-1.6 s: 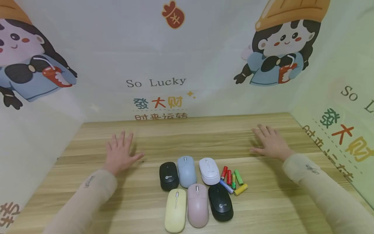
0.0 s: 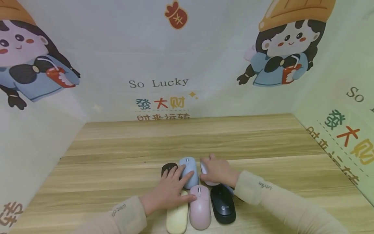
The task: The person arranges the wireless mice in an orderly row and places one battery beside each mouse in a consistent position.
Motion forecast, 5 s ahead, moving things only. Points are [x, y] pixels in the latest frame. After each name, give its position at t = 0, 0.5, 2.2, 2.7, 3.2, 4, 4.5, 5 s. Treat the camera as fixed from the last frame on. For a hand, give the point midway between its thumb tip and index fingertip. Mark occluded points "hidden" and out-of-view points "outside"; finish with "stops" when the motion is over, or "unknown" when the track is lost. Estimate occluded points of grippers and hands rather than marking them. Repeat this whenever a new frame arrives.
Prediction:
white wireless mouse: [210, 172] [219, 146] [229, 134] stops
black wireless mouse: [223, 204] [223, 204] [223, 204] [223, 204] [223, 204] [220, 204] [220, 205] [204, 154]
right hand: [196, 164] [207, 138] [218, 130] [218, 125] [208, 170] [203, 198] [203, 199] [190, 151]

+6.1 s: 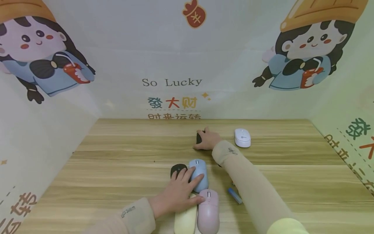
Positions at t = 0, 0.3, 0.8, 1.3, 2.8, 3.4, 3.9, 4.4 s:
black wireless mouse: [179, 173] [179, 173] [179, 173] [179, 173] [176, 146] [168, 138] stops
right hand: [190, 137] [190, 136] [196, 158] [199, 201] [197, 207] stops

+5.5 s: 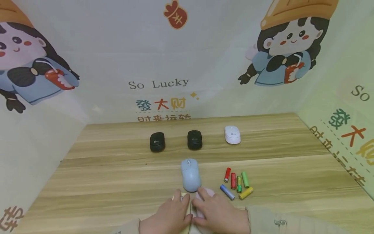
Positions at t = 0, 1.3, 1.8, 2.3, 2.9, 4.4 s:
pink wireless mouse: [203, 209] [211, 204] [233, 168] [241, 160] [238, 158] [241, 165]
right hand: [188, 205] [193, 193] [214, 158] [222, 151] [221, 150] [196, 150]

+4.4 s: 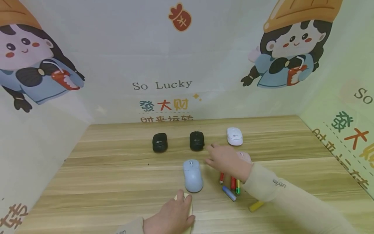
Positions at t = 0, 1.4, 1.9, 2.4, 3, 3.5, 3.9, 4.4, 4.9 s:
light blue wireless mouse: [193, 175] [200, 175] stops
pale yellow wireless mouse: [182, 213] [182, 213] [182, 213] [182, 213] [183, 213] [181, 214] [176, 209] [162, 180] [157, 170]
left hand: [187, 202] [187, 201] [187, 202] [187, 202] [188, 198] [183, 198] [178, 192] [164, 167] [161, 161]
right hand: [199, 151] [187, 164] [188, 165] [187, 166] [224, 148] [228, 160] stops

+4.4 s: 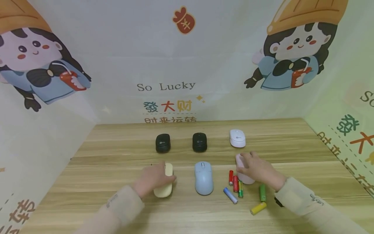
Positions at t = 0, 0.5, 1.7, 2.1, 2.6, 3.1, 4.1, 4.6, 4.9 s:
pale yellow wireless mouse: [164, 180] [160, 171] stops
light green battery: [263, 192] [263, 192] [263, 192] [262, 192] [262, 192] [260, 192] [259, 147] [254, 135] [251, 136]
left hand: [167, 167] [163, 161] [161, 161] [164, 166] [163, 169] stops
right hand: [231, 158] [230, 159] [247, 167] [249, 183] [247, 186] [246, 186] [247, 146] [242, 134] [241, 136]

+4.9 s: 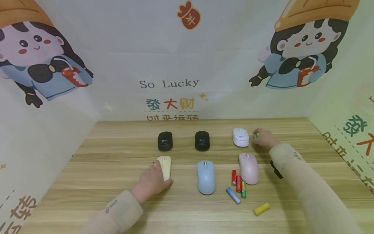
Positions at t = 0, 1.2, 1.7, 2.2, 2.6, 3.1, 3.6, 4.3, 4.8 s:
yellow battery: [262, 209] [262, 209] [262, 209] [259, 211] [260, 185] [263, 163] [263, 165] [264, 168] [264, 168]
right hand: [244, 135] [247, 155] [248, 207] [250, 206] [248, 182] [252, 159] [251, 163] [254, 156] [235, 177]

